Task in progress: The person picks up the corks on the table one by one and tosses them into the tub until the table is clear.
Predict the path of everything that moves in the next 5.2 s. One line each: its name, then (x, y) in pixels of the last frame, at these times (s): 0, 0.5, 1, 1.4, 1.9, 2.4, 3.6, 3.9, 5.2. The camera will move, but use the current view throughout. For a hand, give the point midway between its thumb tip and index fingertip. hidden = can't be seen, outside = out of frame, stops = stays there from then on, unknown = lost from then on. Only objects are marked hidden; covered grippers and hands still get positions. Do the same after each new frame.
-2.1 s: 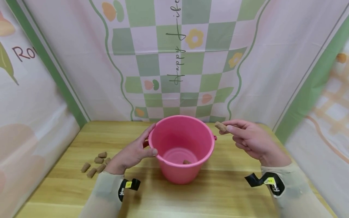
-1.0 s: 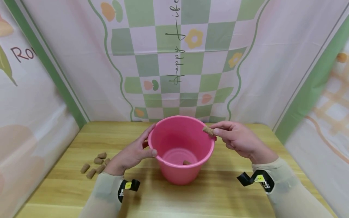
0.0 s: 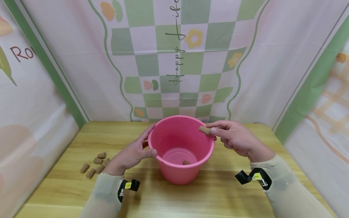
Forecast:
brown cork: (205, 130) (184, 149) stops
right hand: (215, 129) (216, 128) (221, 129) (231, 129) (245, 134) (266, 142) (281, 164) (283, 169) (278, 176)

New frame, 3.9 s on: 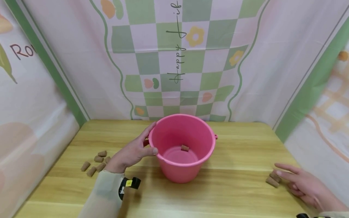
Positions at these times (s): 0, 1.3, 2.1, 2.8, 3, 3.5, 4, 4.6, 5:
brown cork: (275, 177) (273, 176) (276, 174) (275, 174) (275, 173) (274, 173) (275, 169) (276, 169) (275, 166)
right hand: (284, 168) (279, 175) (285, 172) (284, 171) (285, 169) (282, 170) (283, 168) (285, 168) (285, 164)

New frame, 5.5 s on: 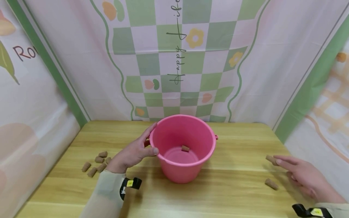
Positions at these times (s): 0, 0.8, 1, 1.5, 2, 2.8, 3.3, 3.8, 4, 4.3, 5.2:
brown cork: (272, 160) (259, 152) (255, 150) (248, 143) (242, 137) (231, 125) (217, 126) (209, 127) (207, 128) (204, 129) (187, 154)
right hand: (282, 157) (269, 150) (264, 149) (258, 142) (252, 136) (239, 123) (225, 125) (217, 126) (215, 127) stops

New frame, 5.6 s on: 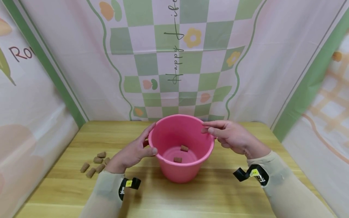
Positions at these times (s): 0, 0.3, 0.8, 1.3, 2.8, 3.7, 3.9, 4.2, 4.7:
right hand: (212, 126) (218, 123) (238, 125) (252, 131) (275, 157) (275, 171) (276, 175) (276, 179) (275, 179)

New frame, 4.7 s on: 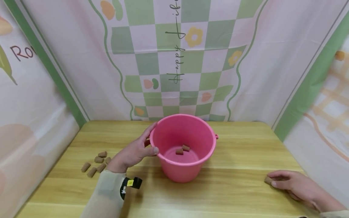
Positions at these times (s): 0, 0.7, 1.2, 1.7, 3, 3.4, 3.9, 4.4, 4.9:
brown cork: (269, 180) (268, 176) (267, 170) (268, 168) (251, 146) (243, 136) (233, 129) (221, 129) (207, 129)
right hand: (277, 179) (275, 175) (274, 168) (278, 167) (260, 146) (252, 135) (241, 128) (229, 127) (216, 129)

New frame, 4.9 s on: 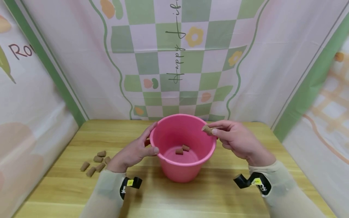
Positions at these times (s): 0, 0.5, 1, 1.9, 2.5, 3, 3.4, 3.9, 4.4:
brown cork: (207, 130) (204, 130) (203, 130) (184, 153) stops
right hand: (216, 129) (212, 130) (212, 129) (212, 129) (220, 123) (232, 117) (232, 115) (230, 116) (221, 125)

